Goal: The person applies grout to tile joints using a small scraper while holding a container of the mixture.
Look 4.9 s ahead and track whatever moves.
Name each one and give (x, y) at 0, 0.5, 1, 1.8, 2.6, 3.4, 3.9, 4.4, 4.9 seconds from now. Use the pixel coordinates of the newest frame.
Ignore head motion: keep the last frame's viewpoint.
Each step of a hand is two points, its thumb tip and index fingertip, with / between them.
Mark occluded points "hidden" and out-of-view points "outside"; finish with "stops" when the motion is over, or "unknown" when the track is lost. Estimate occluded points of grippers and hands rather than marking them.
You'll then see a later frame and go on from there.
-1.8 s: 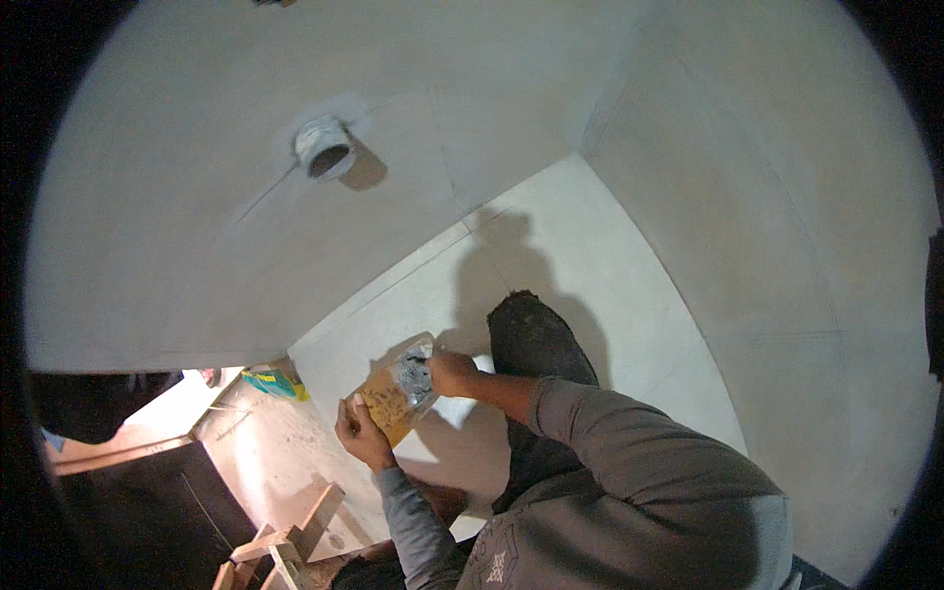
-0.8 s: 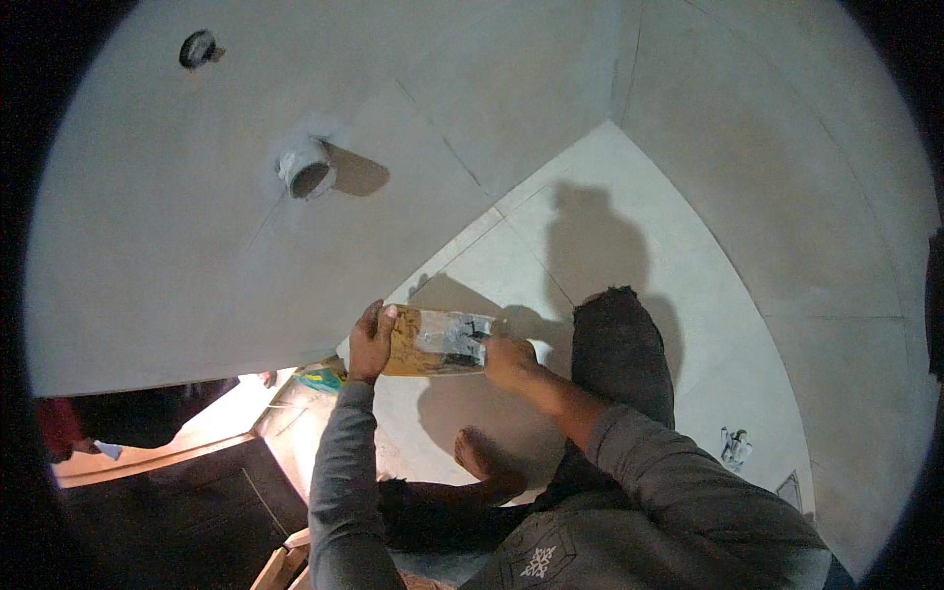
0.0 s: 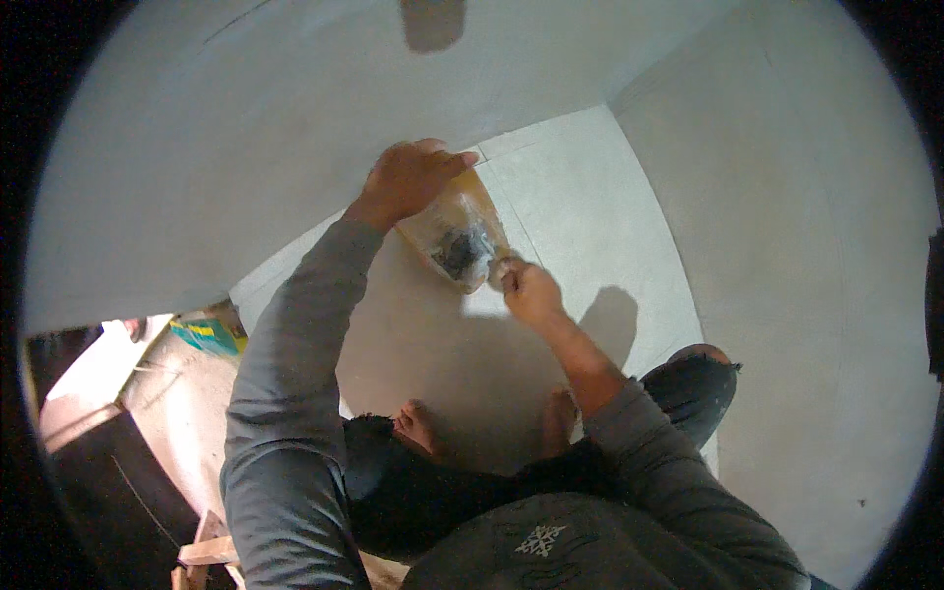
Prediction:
translucent yellow plastic grout container: (454, 232) (451, 235) (433, 247) (444, 244) (457, 237) (450, 242) (452, 237) (445, 243) (462, 241)
small wooden-handled scraper: (497, 271) (480, 288) (491, 270) (485, 267) (485, 280) (487, 269) (469, 286) (489, 269) (485, 280)
left hand: (466, 168)/(459, 159) (447, 179)/(454, 160) (438, 196)/(437, 177) (464, 196)/(444, 171) (464, 185)/(451, 167) (440, 185)/(458, 171) (445, 180)/(452, 173) (462, 192)/(437, 180) (467, 189)/(464, 179)
right hand: (509, 275)/(506, 269) (486, 295)/(479, 291) (496, 282)/(498, 269) (493, 284)/(493, 271) (485, 294)/(487, 279) (487, 292)/(488, 278) (474, 297)/(470, 286) (481, 284)/(481, 274) (483, 284)/(486, 275)

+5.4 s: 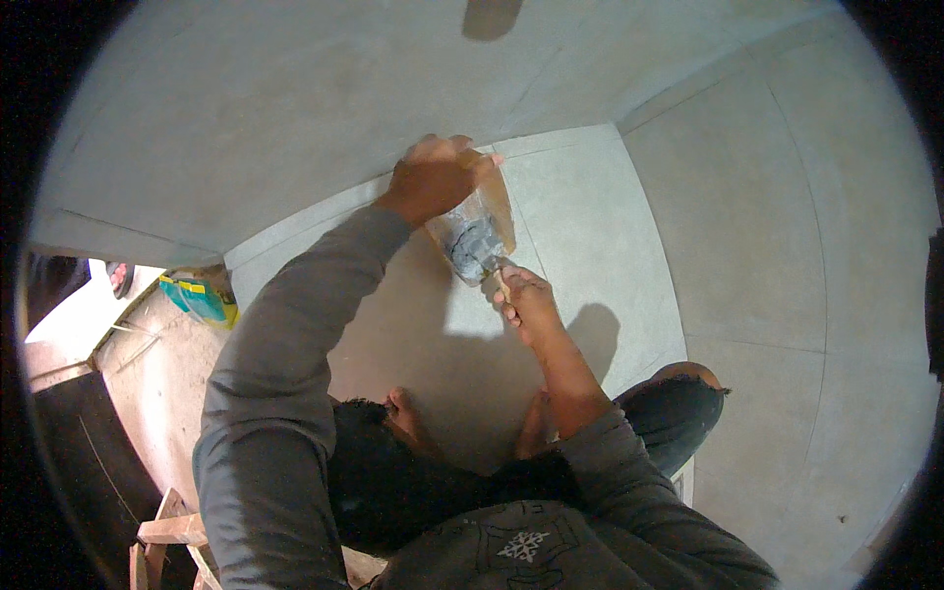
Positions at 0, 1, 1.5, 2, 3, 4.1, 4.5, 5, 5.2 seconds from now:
translucent yellow plastic grout container: (472, 224) (457, 214) (439, 212) (445, 211) (443, 203) (436, 202) (431, 207) (347, 246) (338, 273)
small wooden-handled scraper: (497, 276) (471, 258) (487, 261) (490, 272) (497, 255) (519, 245) (609, 164) (553, 164) (541, 156)
left hand: (473, 169)/(489, 159) (451, 146)/(433, 154) (424, 140)/(405, 147) (449, 140)/(424, 145) (464, 133)/(446, 143) (462, 128)/(427, 134) (426, 141)/(406, 145) (287, 174)/(287, 195) (236, 208)/(251, 231)
right hand: (505, 275)/(498, 272) (481, 284)/(477, 270) (490, 271)/(487, 263) (491, 272)/(484, 269) (515, 264)/(510, 262) (550, 248)/(531, 247) (647, 179)/(623, 173) (563, 183)/(557, 178) (550, 177)/(547, 170)

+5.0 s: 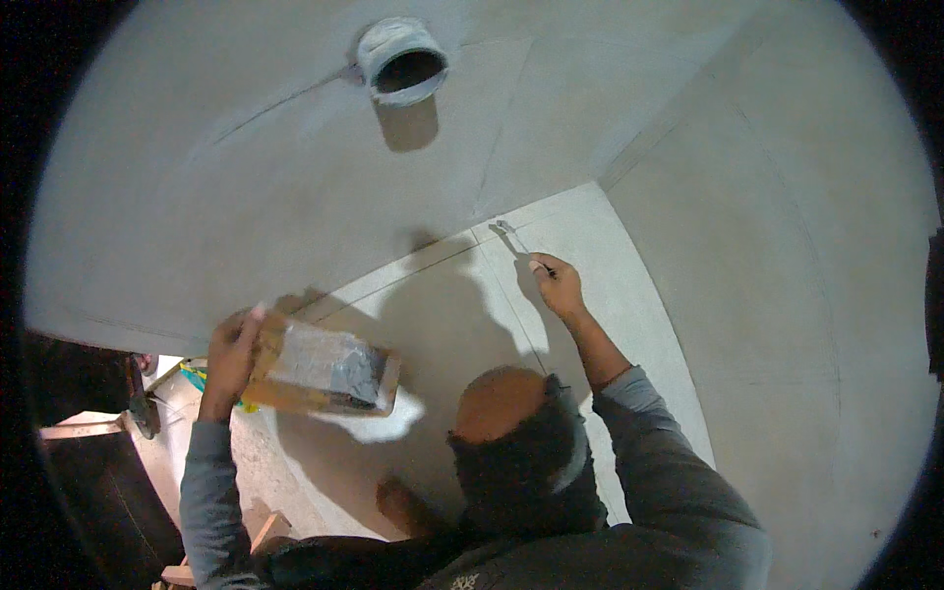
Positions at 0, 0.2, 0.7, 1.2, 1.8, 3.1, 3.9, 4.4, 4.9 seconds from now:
translucent yellow plastic grout container: (322, 367) (314, 394) (315, 398) (327, 387) (329, 383) (328, 381) (355, 354) (358, 348) (364, 350)
small wooden-handled scraper: (524, 248) (516, 237) (514, 231) (511, 228) (515, 223) (502, 236) (447, 371) (471, 366) (483, 370)
left hand: (258, 313)/(266, 325) (219, 350)/(238, 362) (217, 343)/(236, 362) (252, 337)/(263, 352) (258, 335)/(266, 339) (256, 335)/(266, 340) (305, 299)/(316, 311) (311, 292)/(319, 311) (320, 292)/(322, 305)
right hand: (535, 267)/(531, 262) (527, 258)/(524, 251) (525, 263)/(522, 246) (522, 252)/(519, 240) (522, 247)/(520, 232) (513, 264)/(512, 254) (481, 390)/(462, 378) (496, 378)/(489, 368) (502, 378)/(500, 374)

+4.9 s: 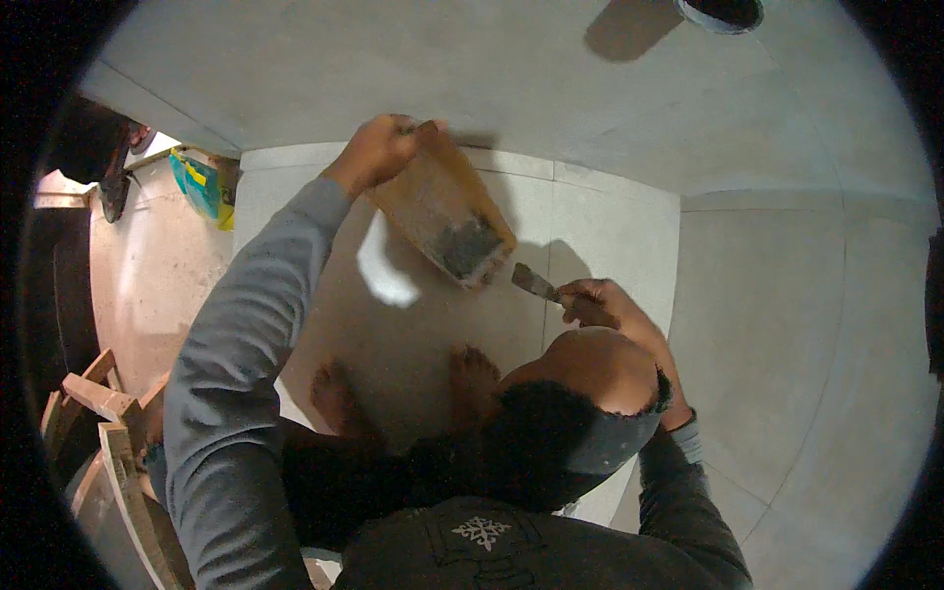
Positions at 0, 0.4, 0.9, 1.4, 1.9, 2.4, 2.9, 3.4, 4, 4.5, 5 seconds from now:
translucent yellow plastic grout container: (444, 211) (464, 206) (462, 213) (465, 211) (460, 208) (461, 212) (472, 220) (475, 225) (481, 226) (479, 228) (373, 226)
small wooden-handled scraper: (549, 291) (522, 257) (537, 266) (516, 272) (499, 284) (528, 266) (485, 254) (496, 258) (497, 268) (526, 286) (605, 209)
left hand: (440, 127)/(418, 142) (503, 124)/(454, 138) (506, 132)/(462, 142) (506, 129)/(461, 137) (490, 138)/(455, 136) (489, 131)/(451, 143) (511, 147)/(471, 147) (509, 152)/(473, 153) (513, 156)/(473, 154) (512, 156)/(470, 155) (368, 131)/(345, 128)
right hand: (567, 307)/(560, 302) (543, 257)/(546, 254) (546, 259)/(545, 264) (532, 265)/(531, 272) (512, 281)/(505, 284) (550, 291)/(538, 283) (508, 281)/(497, 269) (524, 282)/(508, 269) (512, 292)/(503, 276) (546, 303)/(532, 293) (607, 233)/(610, 219)

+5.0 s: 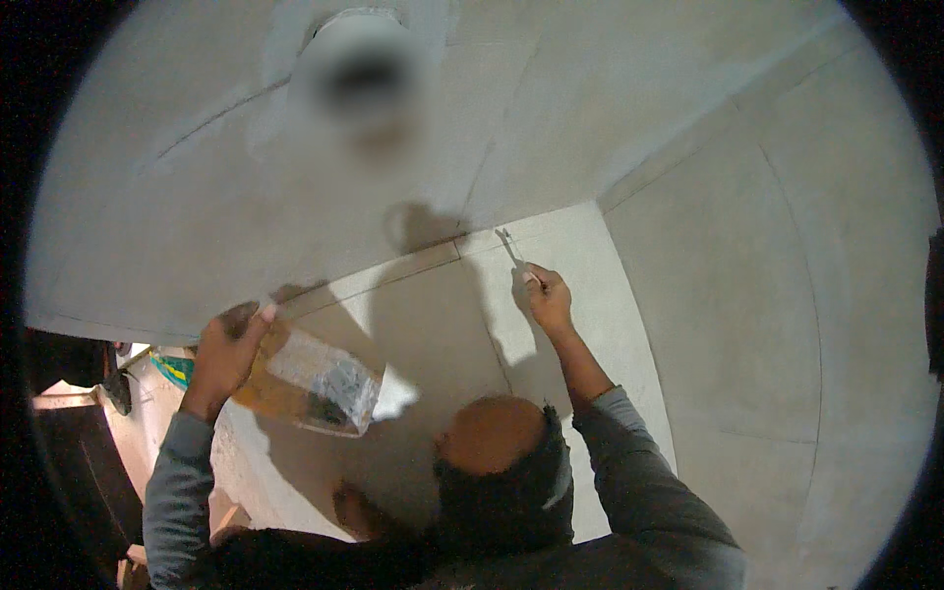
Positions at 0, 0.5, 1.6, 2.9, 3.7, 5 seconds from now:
translucent yellow plastic grout container: (305, 379) (297, 389) (299, 385) (303, 383) (307, 376) (308, 360)
small wooden-handled scraper: (516, 257) (506, 248) (501, 251) (474, 262) (507, 263) (375, 365)
left hand: (264, 313)/(255, 309) (246, 337)/(241, 334) (255, 335)/(248, 331) (260, 334)/(250, 328) (257, 327)/(252, 322) (292, 315)/(268, 299)
right hand: (528, 278)/(526, 263) (510, 274)/(511, 260) (505, 271)/(511, 269) (481, 295)/(480, 278) (510, 281)/(518, 278) (362, 359)/(363, 368)

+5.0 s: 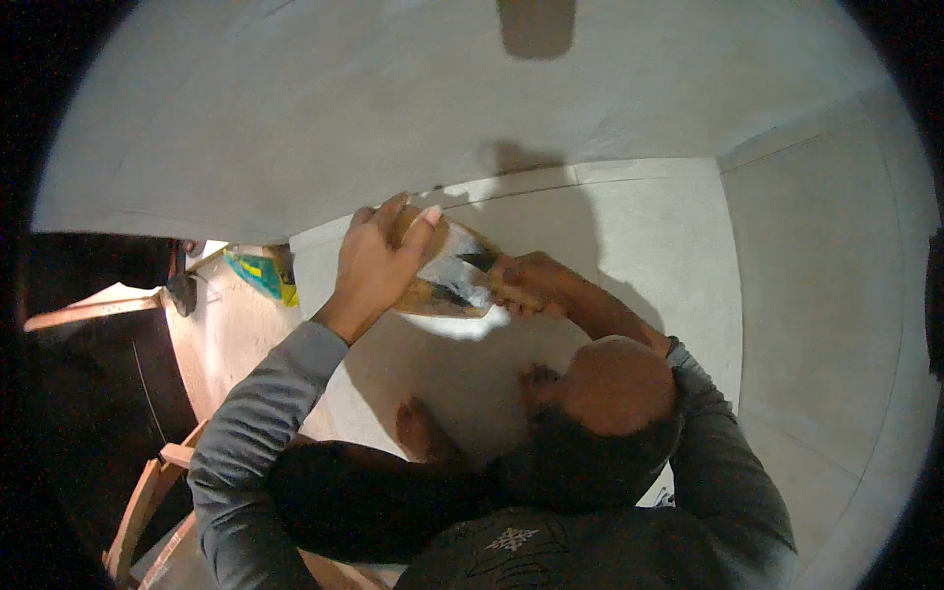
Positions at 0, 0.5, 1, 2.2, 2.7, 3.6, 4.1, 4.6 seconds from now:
small wooden-handled scraper: (501, 286) (637, 220) (627, 188) (625, 182) (639, 180) (650, 173) (626, 168) (589, 170)
left hand: (433, 217)/(398, 198) (404, 220)/(385, 204) (398, 223)/(380, 212) (391, 222)/(375, 211) (391, 220)/(376, 209) (393, 219)/(377, 211) (394, 217)/(379, 207) (398, 226)/(386, 208)
right hand: (490, 278)/(487, 288) (644, 255)/(639, 242) (627, 217)/(628, 203) (625, 212)/(629, 203) (639, 207)/(642, 203) (658, 192)/(657, 188) (621, 174)/(626, 168) (591, 171)/(601, 176)

